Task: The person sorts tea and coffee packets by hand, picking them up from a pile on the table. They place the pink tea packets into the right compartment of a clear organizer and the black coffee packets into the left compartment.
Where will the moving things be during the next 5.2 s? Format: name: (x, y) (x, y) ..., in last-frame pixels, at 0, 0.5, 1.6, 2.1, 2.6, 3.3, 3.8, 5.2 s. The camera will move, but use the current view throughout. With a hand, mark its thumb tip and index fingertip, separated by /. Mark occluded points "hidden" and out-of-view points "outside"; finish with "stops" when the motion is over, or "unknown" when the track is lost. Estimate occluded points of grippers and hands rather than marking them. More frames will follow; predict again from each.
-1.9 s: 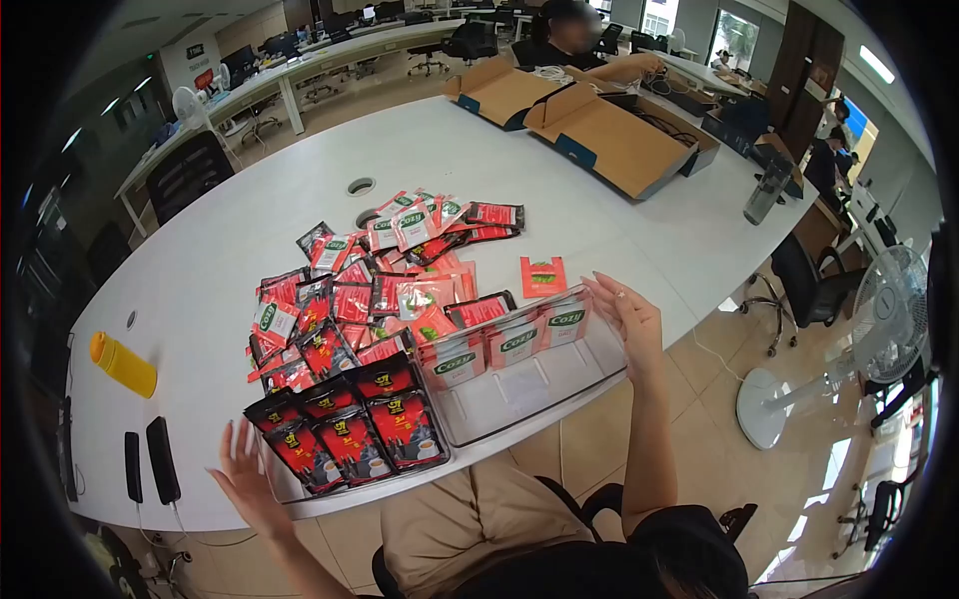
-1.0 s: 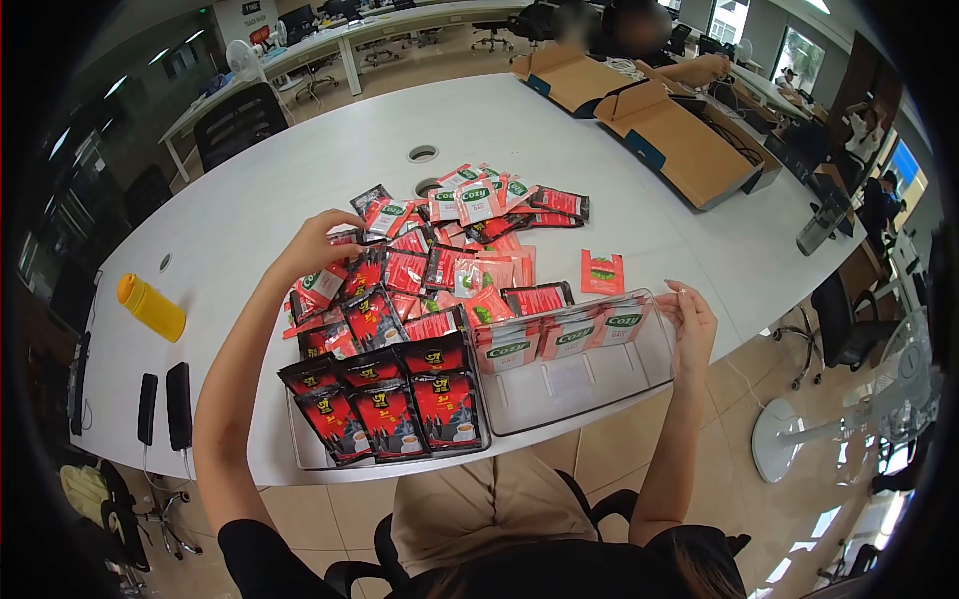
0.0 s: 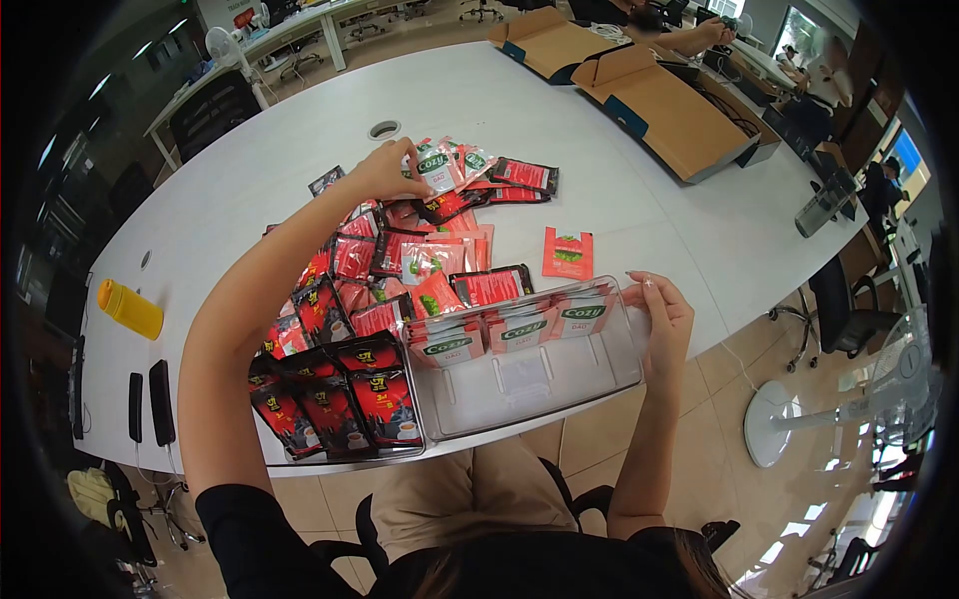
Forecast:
pink Cozy tea packet: (568, 253) (568, 253) (568, 253) (568, 253) (568, 253) (568, 253) (568, 253) (688, 302)
pink Cozy tea packet: (447, 156) (447, 156) (445, 172) (422, 260) (424, 310) (417, 316) (416, 311) (564, 498)
pink Cozy tea packet: (435, 298) (435, 298) (435, 298) (435, 298) hidden hidden (464, 288) (587, 478)
left hand: (425, 185)/(414, 158) (400, 177)/(400, 162) (442, 177)/(441, 152) (423, 251)/(419, 243) (421, 304)/(418, 288) (416, 306)/(423, 292) (415, 293)/(418, 284) (535, 485)/(551, 477)

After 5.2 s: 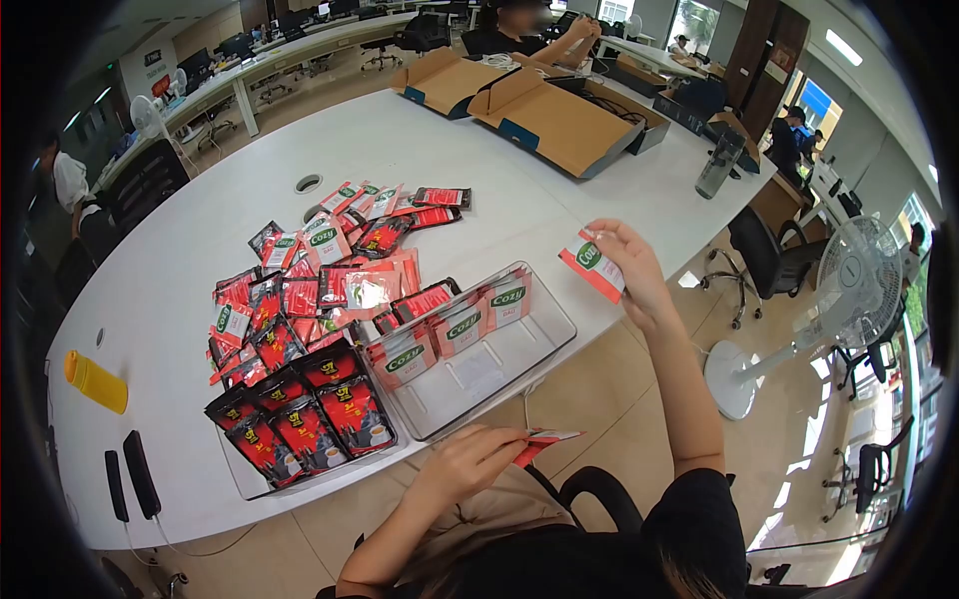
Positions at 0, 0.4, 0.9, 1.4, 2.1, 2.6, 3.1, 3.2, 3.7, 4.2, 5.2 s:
pink Cozy tea packet: (593, 264) (578, 261) (513, 311) (504, 327) (505, 305) stops
pink Cozy tea packet: (533, 446) (529, 436) (531, 434) (526, 434) (528, 433) (516, 447) (348, 594) outside outside (474, 479) (453, 474)
pink Cozy tea packet: (553, 437) (549, 428) (548, 426) (546, 425) (547, 424) (534, 414) (504, 361) (500, 351) (502, 330) (444, 450) (458, 331)
left hand: (508, 455)/(519, 442) (507, 445)/(516, 431) (510, 443)/(516, 428) (507, 442)/(513, 430) (507, 442)/(512, 430) (502, 451)/(500, 433) (320, 584)/(328, 582) outside outside (431, 486)/(430, 475) (434, 494)/(424, 478)
right hand: (599, 236)/(589, 224) (589, 245)/(580, 213) (543, 299)/(534, 288) (531, 328)/(517, 313) (518, 304)/(496, 255) (530, 383)/(520, 370) (520, 358)/(495, 322) (520, 350)/(501, 305) (517, 372)/(511, 370) (468, 470)/(454, 452) (465, 339)/(448, 303)

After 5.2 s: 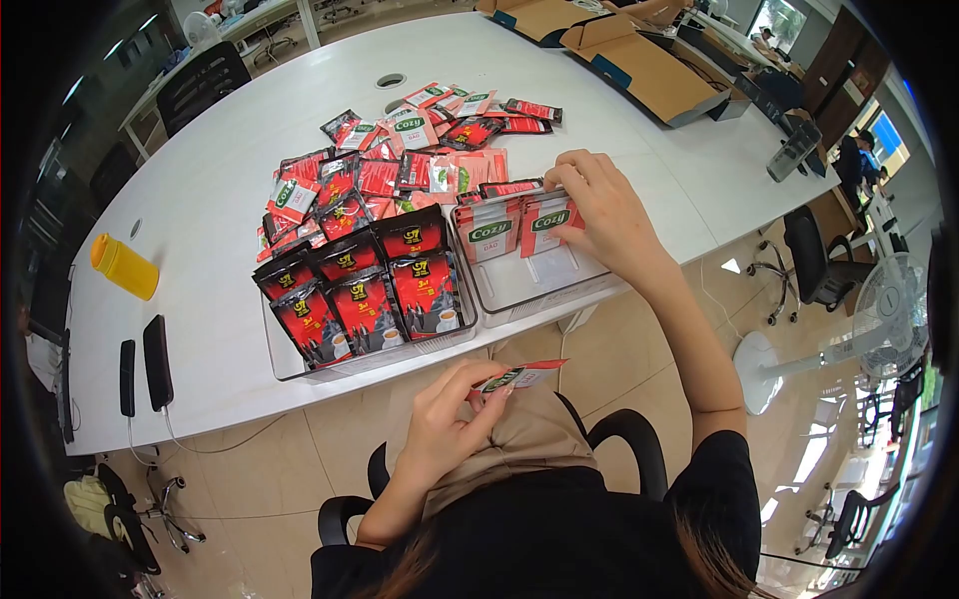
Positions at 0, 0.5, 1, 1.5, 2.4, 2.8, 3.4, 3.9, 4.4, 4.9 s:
pink Cozy tea packet: (517, 376) (501, 340) (501, 251) (492, 239) stops
black and red coffee packet: (342, 217) (342, 217) (342, 217) (342, 217) (342, 217) (354, 213) (357, 219) (365, 153) (273, 158) (431, 409)
black and red coffee packet: hidden hidden hidden hidden hidden hidden (356, 167) (328, 133) (327, 201) (349, 376)
black and red coffee packet: (337, 180) (337, 180) (337, 180) (337, 180) (337, 180) (347, 164) (355, 173) (333, 142) (329, 222) (353, 427)
left hand: (506, 387)/(500, 366) (482, 354)/(470, 334) (313, 374)/(295, 368) (258, 366)/(233, 342) (332, 221)/(351, 142) (346, 193)/(363, 152) (360, 200)/(362, 164) (339, 139)/(330, 117) (208, 186)/(204, 155) (366, 402)/(359, 377)
right hand: (561, 231)/(557, 187) (535, 338)/(514, 312) (521, 254)/(511, 229) (520, 238)/(504, 181) (655, 188)/(635, 189) (648, 192)/(634, 190) (645, 194)/(634, 192) (645, 195)/(634, 193) (648, 197)/(636, 195) (582, 407)/(583, 335)

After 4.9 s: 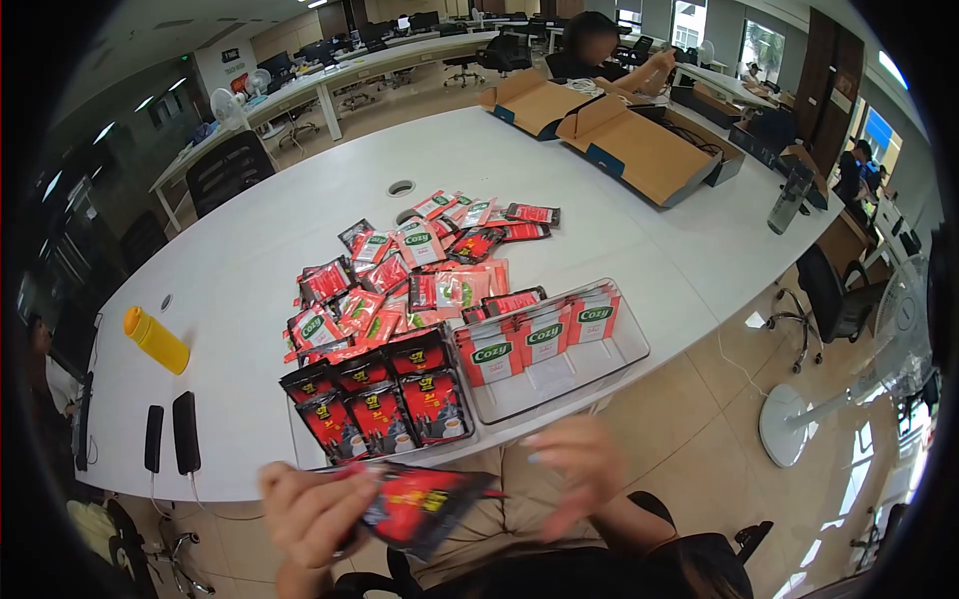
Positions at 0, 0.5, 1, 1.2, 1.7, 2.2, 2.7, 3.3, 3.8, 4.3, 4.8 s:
black and red coffee packet: (424, 506) (560, 407) (498, 382) (512, 363) (474, 362) (423, 379) (413, 395) hidden hidden (431, 408) (431, 408)
black and red coffee packet: (357, 479) (241, 496) (219, 432) (222, 432) (221, 431) (221, 429) (221, 429) (222, 428) (195, 466) (394, 488) (416, 409)
black and red coffee packet: (360, 517) (272, 498) (256, 445) (256, 445) (256, 445) (258, 445) (260, 445) (262, 445) (239, 469) (369, 515) (342, 509)
left hand: (371, 499)/(364, 481) (268, 489)/(244, 481) (236, 441)/(230, 436) (236, 440)/(232, 434) (234, 439)/(235, 431) (236, 440)/(235, 430) (238, 441)/(237, 429) (239, 439)/(239, 429) (219, 469)/(212, 460) (409, 497)/(372, 485) (373, 532)/(313, 495)
right hand: (554, 507)/(556, 447) (547, 404)/(543, 357) (520, 390)/(500, 353) (520, 384)/(509, 363) (470, 380)/(469, 339) (441, 410)/(428, 385) (452, 405)/(431, 383) (419, 384)/(396, 358) (414, 416)/(368, 362) (441, 510)/(398, 497) (449, 407)/(429, 392)

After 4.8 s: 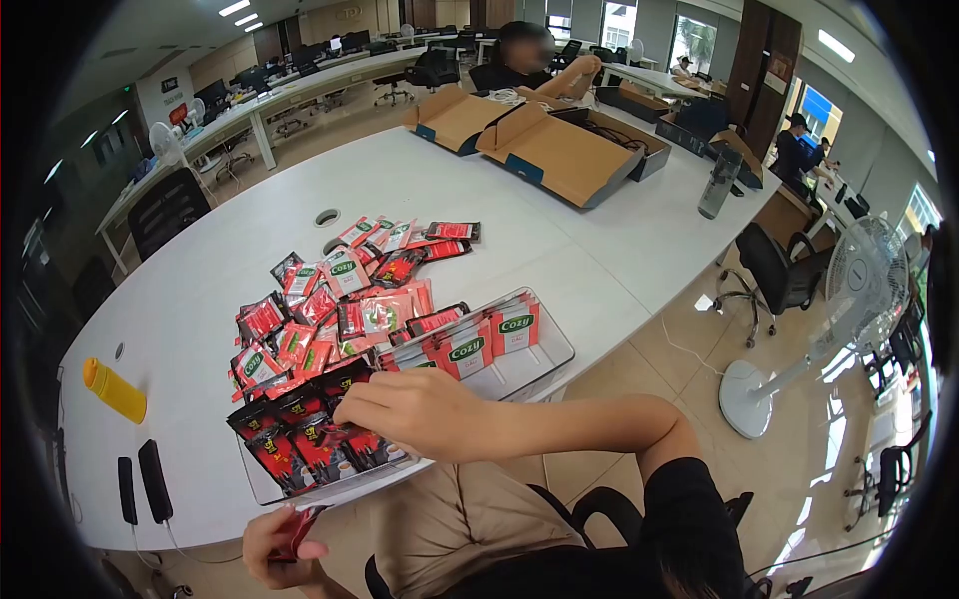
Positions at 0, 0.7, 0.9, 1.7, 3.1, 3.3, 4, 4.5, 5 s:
black and red coffee packet: (342, 434) (317, 448) (319, 447) (319, 447) (319, 447) (319, 447) (319, 447) (319, 447) hidden
black and red coffee packet: (297, 535) (267, 490) (261, 484) (270, 474) (356, 380) (360, 367) (323, 435) (346, 369) (359, 351)
left hand: (328, 554)/(271, 525) (259, 502)/(204, 489) (261, 501)/(202, 487) (276, 483)/(231, 464) (330, 438)/(319, 420) (322, 436)/(314, 420) (305, 452)/(287, 439) (278, 428)/(268, 416) (332, 427)/(316, 399)
right hand: (373, 429)/(352, 417) (346, 438)/(286, 413) (350, 426)/(277, 383) (349, 425)/(296, 371) (354, 364)/(350, 337) (362, 344)/(357, 321) (348, 436)/(337, 409) (355, 364)/(346, 340) (374, 338)/(369, 312)

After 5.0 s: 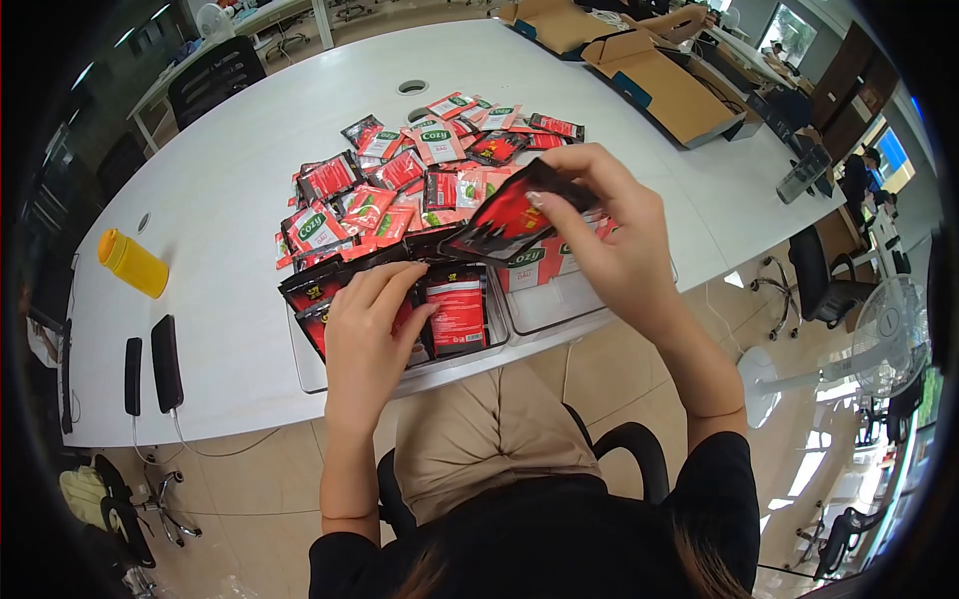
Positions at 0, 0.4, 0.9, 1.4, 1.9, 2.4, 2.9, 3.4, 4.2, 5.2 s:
black and red coffee packet: (517, 214) (565, 231) (578, 232) (336, 336) (430, 312) (474, 336) (466, 310) (459, 287) (466, 299) (466, 299)
black and red coffee packet: (556, 127) (556, 127) (556, 127) (556, 127) (556, 127) (556, 127) (556, 127) (556, 127) (547, 127) (532, 133)
left hand: (425, 305)/(417, 268) (435, 303)/(425, 281) (410, 306)/(423, 290) (268, 350)/(287, 323) (430, 333)/(411, 294) (460, 353)/(490, 290) (454, 348)/(497, 268) (448, 328)/(461, 211) (493, 304)/(479, 183) (485, 131)/(490, 127)
right hand: (542, 203)/(543, 171) (590, 216)/(591, 192) (603, 218)/(604, 191) (469, 302)/(439, 274) (565, 250)/(566, 203) (696, 230)/(700, 213) (687, 205)/(690, 193) (685, 209)/(687, 198) (552, 150)/(553, 121) (569, 141)/(555, 122)

